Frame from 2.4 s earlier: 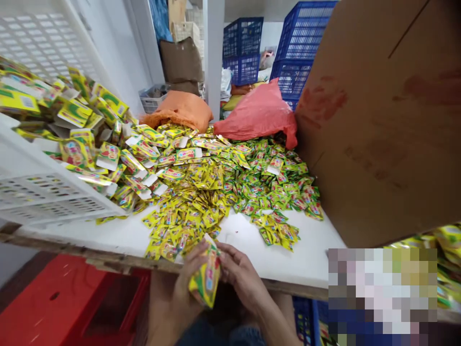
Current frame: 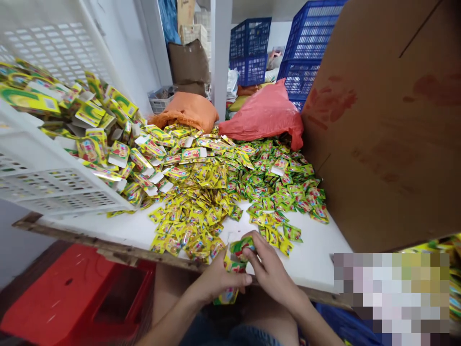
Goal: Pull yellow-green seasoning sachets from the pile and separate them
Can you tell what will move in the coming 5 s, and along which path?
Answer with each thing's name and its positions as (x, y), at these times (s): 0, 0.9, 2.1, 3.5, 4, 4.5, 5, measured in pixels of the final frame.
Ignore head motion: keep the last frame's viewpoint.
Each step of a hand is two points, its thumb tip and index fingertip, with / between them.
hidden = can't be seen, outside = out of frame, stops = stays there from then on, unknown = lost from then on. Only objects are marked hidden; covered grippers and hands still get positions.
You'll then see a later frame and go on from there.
small yellow-green carton: (230, 272) (231, 260) (227, 261) (235, 271) hidden hidden hidden
small yellow-green carton: hidden hidden hidden hidden (143, 183) (210, 257) (190, 248)
bunch of yellow-green sachets: (241, 249) (231, 253) hidden hidden hidden hidden hidden
left hand: (253, 281)/(248, 256) (247, 267)/(242, 234) (225, 255)/(229, 250) (227, 270)/(229, 254) (157, 194)/(153, 190) (206, 266)/(209, 240) (197, 237)/(198, 234)
right hand: (245, 248)/(242, 249) (240, 257)/(231, 254) (235, 258)/(230, 250) (248, 270)/(241, 264) (259, 280)/(256, 272) (209, 262)/(204, 255) (234, 216)/(236, 211)

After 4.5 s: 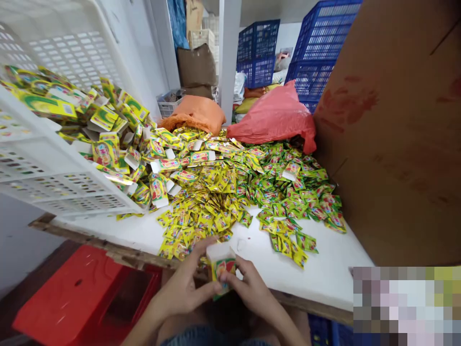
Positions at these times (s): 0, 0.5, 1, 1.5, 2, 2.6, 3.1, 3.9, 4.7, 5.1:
small yellow-green carton: (223, 268) (200, 257) (191, 254) (200, 266) (219, 279) (234, 263) (244, 259) (240, 262) stops
bunch of yellow-green sachets: hidden (245, 224) (235, 240) (234, 257) (225, 264) (236, 248) hidden hidden hidden hidden
left hand: (219, 279)/(221, 250) (208, 245)/(208, 241) (201, 242)/(200, 238) (217, 259)/(213, 255) (237, 289)/(236, 260) (251, 270)/(247, 250) (259, 264)/(257, 247) (241, 254)/(242, 250) (241, 256)/(244, 252) (240, 260)/(244, 257)
right hand: (221, 273)/(216, 266) (244, 222)/(246, 218) (231, 241)/(234, 241) (232, 255)/(232, 249) (233, 262)/(221, 263) (241, 248)/(239, 244) (250, 248)/(250, 251) (251, 252)/(248, 241) (252, 256)/(247, 254) (250, 264)/(245, 256)

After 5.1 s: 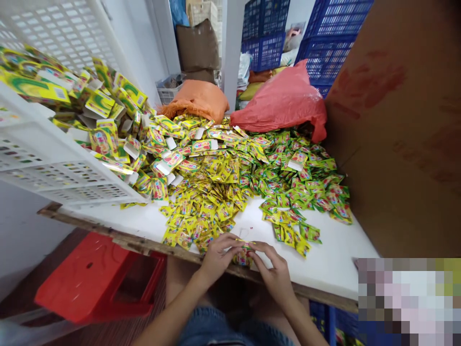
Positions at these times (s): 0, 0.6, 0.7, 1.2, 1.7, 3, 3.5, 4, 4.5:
small yellow-green carton: (160, 188) (159, 187) (162, 189) (233, 259) (219, 247) (229, 251) (236, 251) (250, 254) (249, 258)
bunch of yellow-green sachets: hidden hidden hidden hidden (269, 207) (267, 228) (267, 256) (266, 256) (276, 228)
left hand: (242, 251)/(247, 247) (168, 192)/(157, 186) (171, 194)/(161, 189) (229, 249)/(244, 243) (229, 239)/(229, 232) (243, 249)/(240, 243) (251, 249)/(251, 248) (263, 260)/(258, 251) (266, 265)/(262, 259)
right hand: (253, 254)/(248, 247) (298, 286)/(291, 270) (275, 275)/(268, 262) (244, 244)/(237, 238) (263, 198)/(266, 203) (268, 231)/(269, 225) (268, 263)/(264, 252) (267, 258)/(264, 248) (279, 233)/(279, 222)

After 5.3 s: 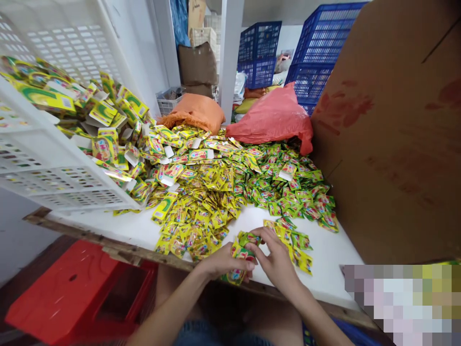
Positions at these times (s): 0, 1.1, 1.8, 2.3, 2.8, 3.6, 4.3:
small yellow-green carton: (240, 262) (235, 256) (234, 255) (241, 263) hidden hidden hidden
small yellow-green carton: (164, 209) (164, 209) (164, 209) (164, 209) (165, 203) (198, 247) (224, 253)
bunch of yellow-green sachets: hidden hidden hidden hidden hidden (321, 220) (298, 235)
left hand: (255, 267)/(253, 263) (234, 246)/(237, 236) (236, 241)/(239, 240) (233, 250)/(236, 243) (173, 210)/(161, 199) (202, 243)/(208, 237) (233, 252)/(234, 244)
right hand: (250, 241)/(249, 236) (247, 246)/(244, 235) (241, 243)/(239, 243) (255, 259)/(248, 254) (296, 285)/(290, 276) (314, 217)/(315, 222) (299, 226)/(308, 236)

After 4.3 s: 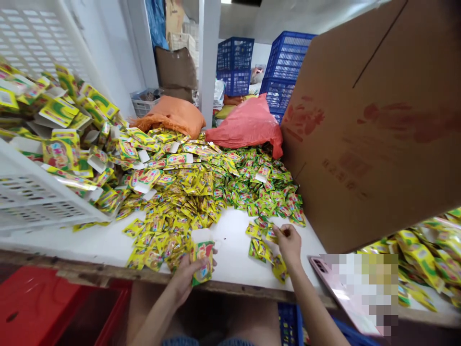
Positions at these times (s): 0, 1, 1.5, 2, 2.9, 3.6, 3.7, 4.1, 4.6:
small yellow-green carton: (202, 259) (214, 270) (218, 275) (212, 268) (213, 260) (213, 266) stops
bunch of yellow-green sachets: (272, 233) (248, 248) (230, 242) (218, 249) hidden hidden hidden hidden hidden
left hand: (211, 256)/(214, 248) (227, 271)/(230, 269) (232, 283)/(229, 280) (227, 270)/(229, 265) (213, 258)/(211, 244) (213, 261)/(218, 256) (214, 258)/(218, 254) (214, 262)/(217, 258) (216, 255)/(219, 255)
right hand: (273, 224)/(280, 232) (245, 238)/(242, 246) (227, 236)/(231, 244) (223, 250)/(220, 246) (223, 252)/(221, 244) (222, 262)/(217, 256) (222, 258)/(217, 255) (223, 262)/(218, 259) (222, 258)/(220, 256)

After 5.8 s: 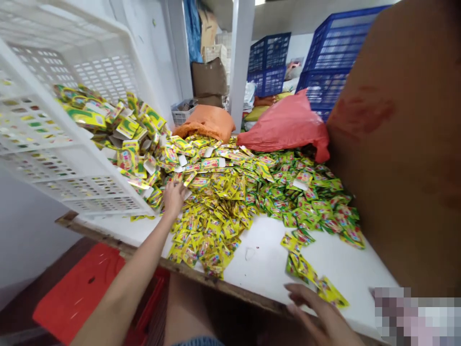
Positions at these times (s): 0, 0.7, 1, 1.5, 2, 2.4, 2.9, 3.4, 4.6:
small yellow-green carton: (177, 183) (228, 250) (233, 256) (233, 261) (234, 264) (237, 265) (252, 292) (253, 289) (249, 262)
bunch of yellow-green sachets: hidden hidden (289, 242) (301, 229) (294, 232) (297, 239) (262, 255) (266, 265) (251, 253)
left hand: (186, 185)/(184, 182) (237, 252)/(237, 246) (243, 257)/(240, 253) (243, 260)/(240, 254) (243, 265)/(242, 261) (248, 269)/(248, 271) (269, 295)/(265, 287) (266, 298)/(266, 294) (262, 275)/(259, 264)
right hand: (292, 311)/(288, 292) (267, 248)/(269, 257) (289, 236)/(298, 239) (304, 222)/(310, 229) (298, 237)/(293, 221) (297, 241)/(300, 240) (264, 253)/(263, 255) (265, 263)/(266, 268) (255, 253)/(258, 252)

